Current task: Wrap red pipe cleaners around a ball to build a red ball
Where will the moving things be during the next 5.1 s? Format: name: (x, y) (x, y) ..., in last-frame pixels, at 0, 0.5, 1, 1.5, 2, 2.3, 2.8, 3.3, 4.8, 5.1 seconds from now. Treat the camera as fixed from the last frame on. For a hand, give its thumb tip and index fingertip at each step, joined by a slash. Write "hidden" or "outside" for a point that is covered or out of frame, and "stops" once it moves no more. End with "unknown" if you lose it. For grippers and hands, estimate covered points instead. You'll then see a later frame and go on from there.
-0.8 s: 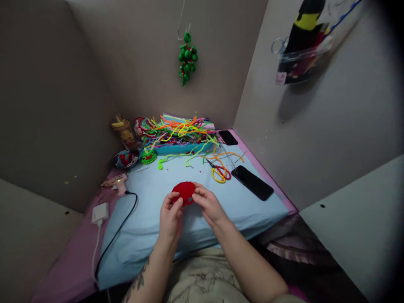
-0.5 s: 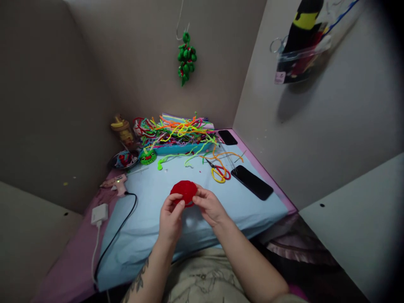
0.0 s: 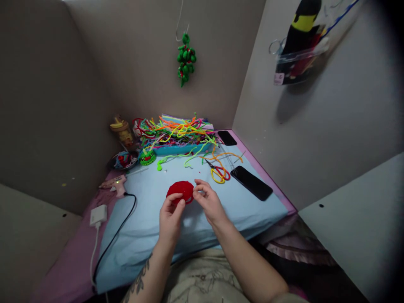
left hand: (183, 200)/(181, 195) (186, 202)/(183, 199) (186, 203)/(183, 200) (183, 199)/(180, 197) (180, 199)/(177, 196) (178, 197)/(177, 193) (181, 198)/(179, 195) (180, 204)/(176, 202) (176, 197)/(174, 189) (174, 197)/(170, 186)
right hand: (192, 192)/(193, 193) (198, 189)/(196, 194) (196, 191)/(196, 196) (196, 190)/(194, 195) (195, 191)/(193, 192) (193, 201)/(191, 200) (193, 201)/(192, 199) (197, 193)/(194, 196) (194, 189)/(189, 187) (193, 190)/(190, 189)

